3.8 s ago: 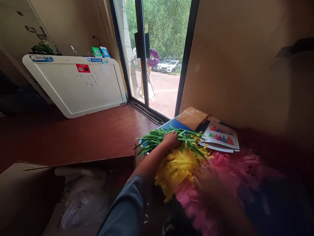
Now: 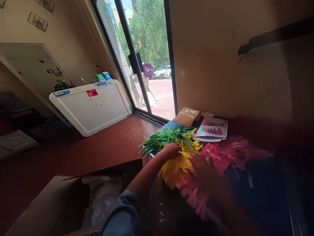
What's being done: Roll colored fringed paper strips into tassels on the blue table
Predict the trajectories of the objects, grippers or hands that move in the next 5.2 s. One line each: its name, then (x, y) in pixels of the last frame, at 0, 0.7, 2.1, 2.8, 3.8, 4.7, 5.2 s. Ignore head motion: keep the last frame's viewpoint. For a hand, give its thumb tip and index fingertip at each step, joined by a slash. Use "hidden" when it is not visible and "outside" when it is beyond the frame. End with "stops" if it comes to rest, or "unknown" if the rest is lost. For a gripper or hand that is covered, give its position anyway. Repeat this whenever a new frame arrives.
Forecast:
yellow fringed paper strip: hidden hidden (165, 131) outside outside outside outside
left hand: (179, 153)/(181, 153) (183, 158)/(184, 157) (154, 114)/(161, 116) outside outside outside outside
right hand: (187, 165)/(188, 159) (193, 160)/(192, 158) (195, 167)/(208, 147) outside outside outside outside

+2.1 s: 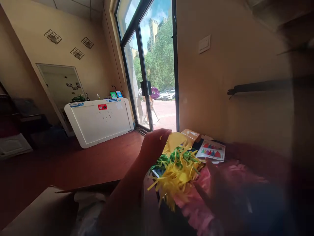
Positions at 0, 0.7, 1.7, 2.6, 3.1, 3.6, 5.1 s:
yellow fringed paper strip: (176, 144) outside outside outside outside outside outside
left hand: (169, 131)/(173, 133) outside outside outside outside outside outside
right hand: (197, 179)/(208, 161) outside outside outside outside outside outside

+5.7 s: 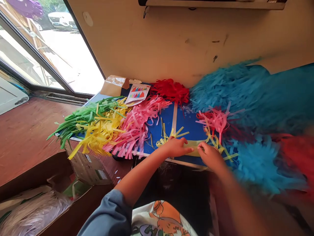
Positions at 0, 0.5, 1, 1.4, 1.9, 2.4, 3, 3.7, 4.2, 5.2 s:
yellow fringed paper strip: (193, 147) (189, 147) (188, 145) (187, 144) (186, 144) (188, 141) (188, 143) (191, 144) (188, 143) (191, 143)
left hand: (192, 149)/(186, 144) (181, 143)/(179, 141) (178, 141)/(177, 141) (177, 140)/(176, 139) (177, 139)/(177, 137) (194, 162)/(191, 144) (192, 169)/(186, 144) (195, 169)/(191, 142) (188, 165)/(183, 140) (187, 164)/(183, 139)
right hand: (199, 147)/(198, 150) (197, 143)/(197, 145) (196, 140)/(197, 143) (195, 138)/(196, 142) (197, 139)/(197, 136) (194, 139)/(196, 134) (194, 139)/(196, 134) (193, 139)/(195, 134) (198, 136)/(195, 133) (201, 139)/(196, 133)

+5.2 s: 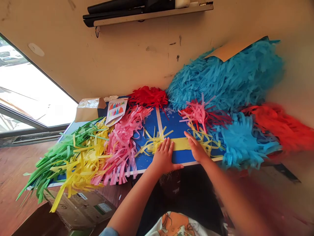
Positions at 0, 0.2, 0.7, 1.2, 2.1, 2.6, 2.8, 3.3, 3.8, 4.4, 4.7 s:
yellow fringed paper strip: (181, 144) (181, 144) (178, 144) (177, 144) (178, 143) (176, 143) (177, 149) (176, 148) (176, 147) stops
left hand: (183, 166)/(173, 142) (184, 166)/(173, 142) (182, 166)/(174, 142) (181, 164)/(172, 143) (172, 151)/(172, 150) (171, 152)/(171, 153) (172, 157)/(171, 157) (170, 149)/(169, 150) (168, 146)/(166, 148) stops
right hand: (187, 138)/(183, 132) (187, 138)/(184, 132) (174, 150)/(177, 132) (175, 152)/(179, 138) (183, 147)/(181, 149) (181, 148)/(181, 151) (182, 152)/(183, 154) (182, 145)/(183, 149) (183, 142)/(184, 143) stops

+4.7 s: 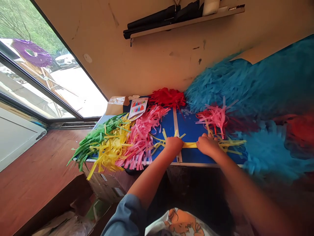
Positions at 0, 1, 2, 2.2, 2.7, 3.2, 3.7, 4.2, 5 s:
left hand: (180, 144)/(179, 145) (180, 144)/(179, 143) (198, 154)/(192, 140) (203, 161)/(190, 144) (184, 155)/(175, 141) (196, 163)/(185, 142) (183, 159)/(181, 142) (190, 162)/(180, 141) (185, 148)/(184, 148)
right hand: (199, 141)/(199, 142) (196, 140)/(198, 143) (197, 139)/(198, 136) (198, 139)/(199, 136) (198, 139)/(197, 138) (197, 139)/(197, 138) (172, 157)/(175, 141) (190, 156)/(197, 142) (194, 148)/(194, 150)

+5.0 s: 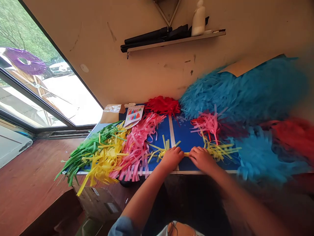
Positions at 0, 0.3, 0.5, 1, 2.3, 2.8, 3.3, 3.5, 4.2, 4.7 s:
left hand: (182, 156)/(181, 156) (181, 158)/(180, 158) (183, 157)/(182, 157) (182, 153)/(181, 154) (186, 156)/(186, 148) (191, 163)/(178, 149) (186, 164)/(180, 149) (186, 162)/(179, 150) (183, 155)/(183, 152) (183, 151)/(181, 151)
right hand: (191, 155)/(191, 157) (194, 155)/(194, 158) (194, 154)/(194, 156) (198, 151)/(199, 153) (197, 146)/(196, 143) (197, 147)/(194, 143) (179, 165)/(177, 151) (186, 168)/(186, 152) (192, 153)/(191, 156) (190, 151)/(189, 152)

